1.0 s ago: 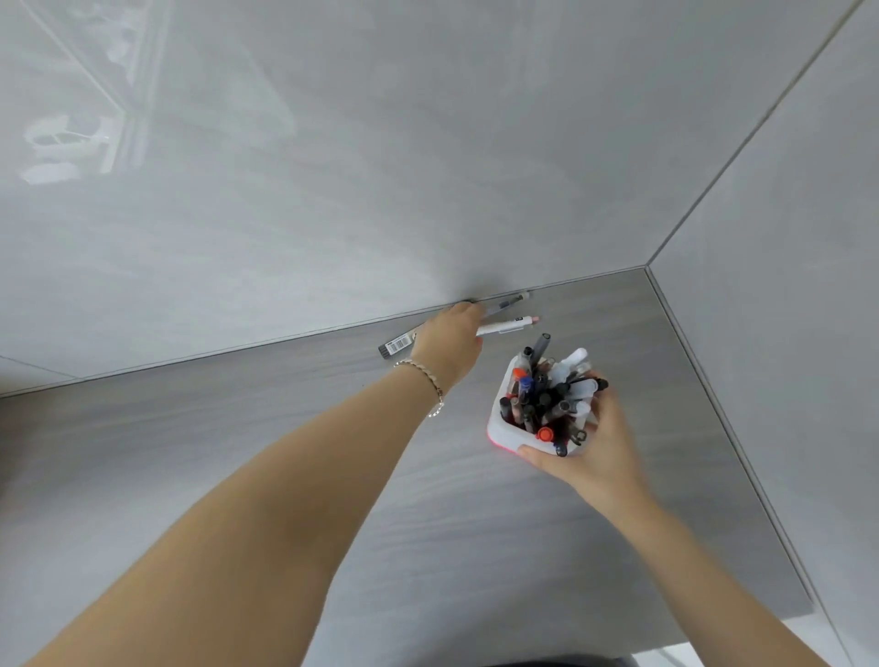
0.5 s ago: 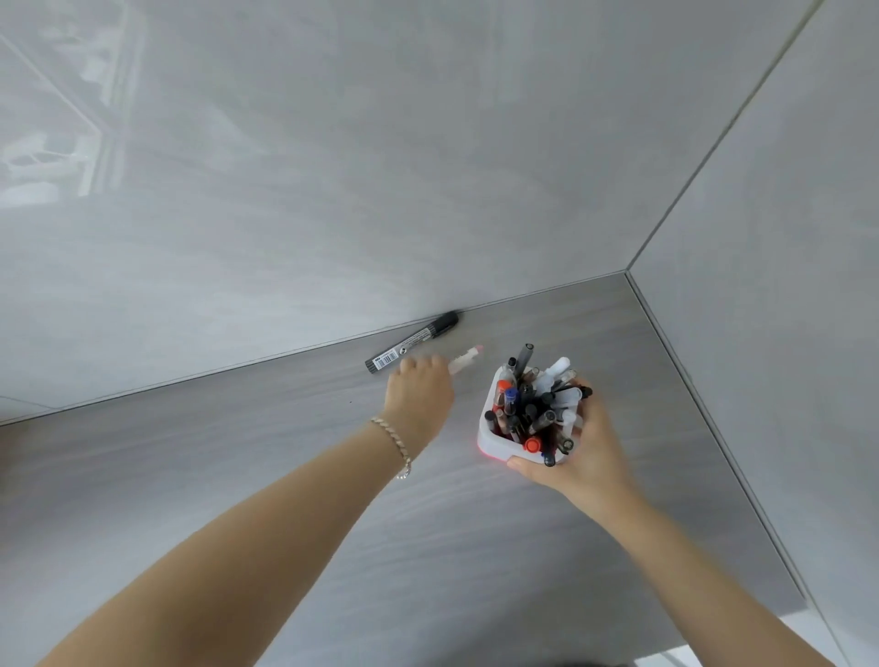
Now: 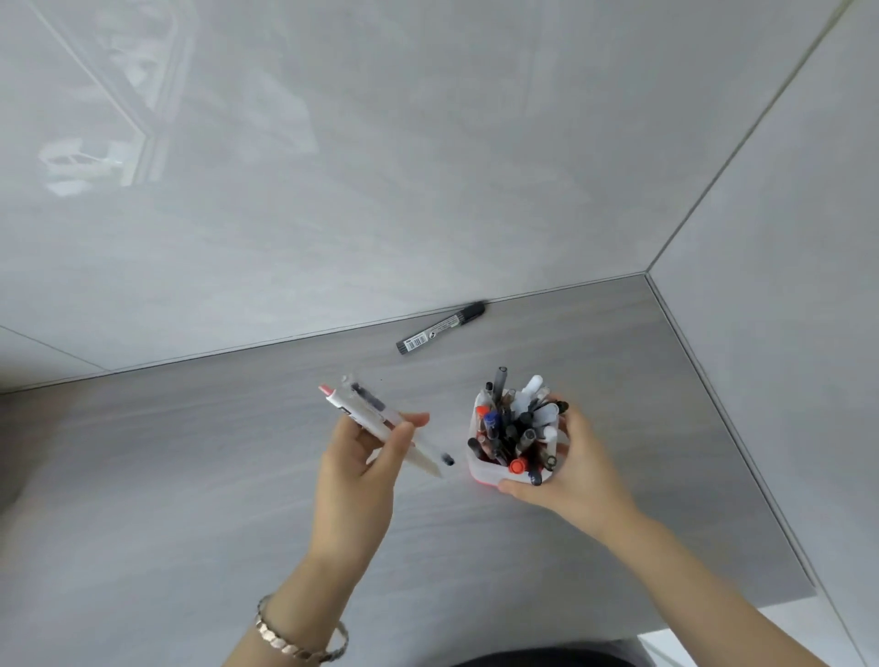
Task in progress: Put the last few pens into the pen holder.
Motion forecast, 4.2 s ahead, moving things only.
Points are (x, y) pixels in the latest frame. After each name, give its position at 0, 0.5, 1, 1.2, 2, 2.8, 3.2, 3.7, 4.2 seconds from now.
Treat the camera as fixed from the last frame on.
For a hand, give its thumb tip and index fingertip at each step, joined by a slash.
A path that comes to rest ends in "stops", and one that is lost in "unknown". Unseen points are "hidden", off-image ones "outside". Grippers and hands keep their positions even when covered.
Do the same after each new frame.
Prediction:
white and pink pen holder: (511, 444) (502, 458) (503, 457) (502, 458) (503, 455) (499, 458) (500, 455) (495, 442) (492, 432)
white pen with pink clicker: (379, 429) (420, 436) (391, 425) (410, 425) (382, 421) (448, 438) (455, 437) (463, 435) (471, 434)
clear gray pen: (398, 419) (441, 433) (460, 452) (460, 452) hidden hidden hidden hidden hidden
left hand: (406, 421)/(414, 416) (448, 436)/(451, 433) (420, 427)/(430, 424) (453, 422)/(449, 423) (386, 400)/(398, 380) (467, 425)/(469, 385) (472, 426)/(476, 404) (477, 427)/(483, 426) (417, 349)/(421, 339)
right hand: (496, 489)/(521, 412) (487, 504)/(519, 412) (486, 502)/(519, 410) (486, 500)/(519, 412) (484, 499)/(520, 416) (472, 466)/(511, 368) (476, 446)/(487, 383) (480, 458)/(494, 381) (478, 455)/(497, 380)

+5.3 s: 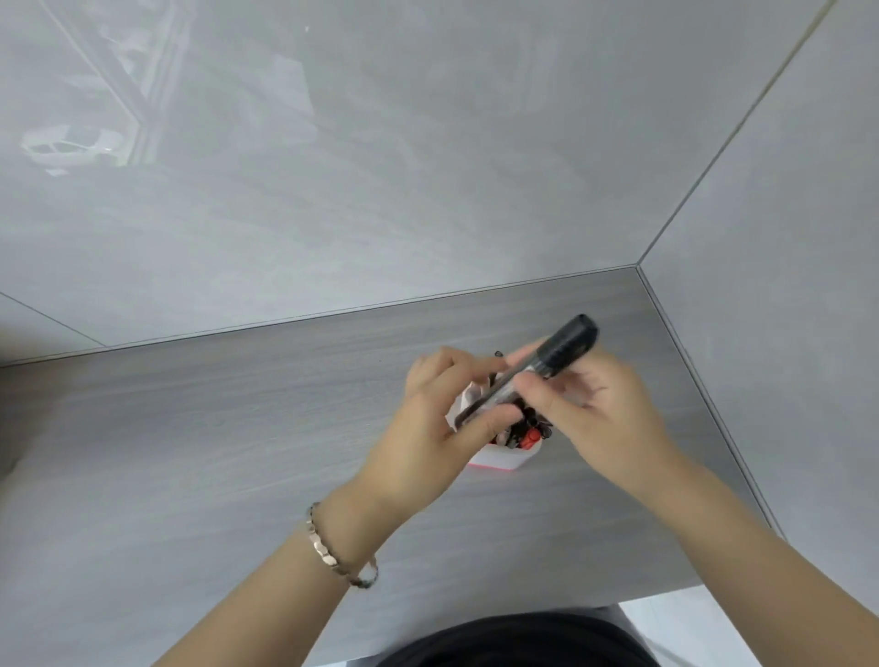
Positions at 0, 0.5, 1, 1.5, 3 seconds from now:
white and pink pen holder: (497, 437) (507, 434) (506, 439) (507, 438) (176, 376)
black marker with barcode label: (527, 373) (627, 390) (549, 407) (531, 407) hidden
left hand: (525, 412)/(521, 371) (519, 399)/(513, 358) (512, 401)/(506, 363) (519, 398)/(501, 346) (170, 396)/(139, 312)
right hand: (507, 377)/(504, 368) (601, 390)/(616, 367) (531, 415)/(539, 365) (532, 410)/(523, 387) (353, 390)/(355, 384)

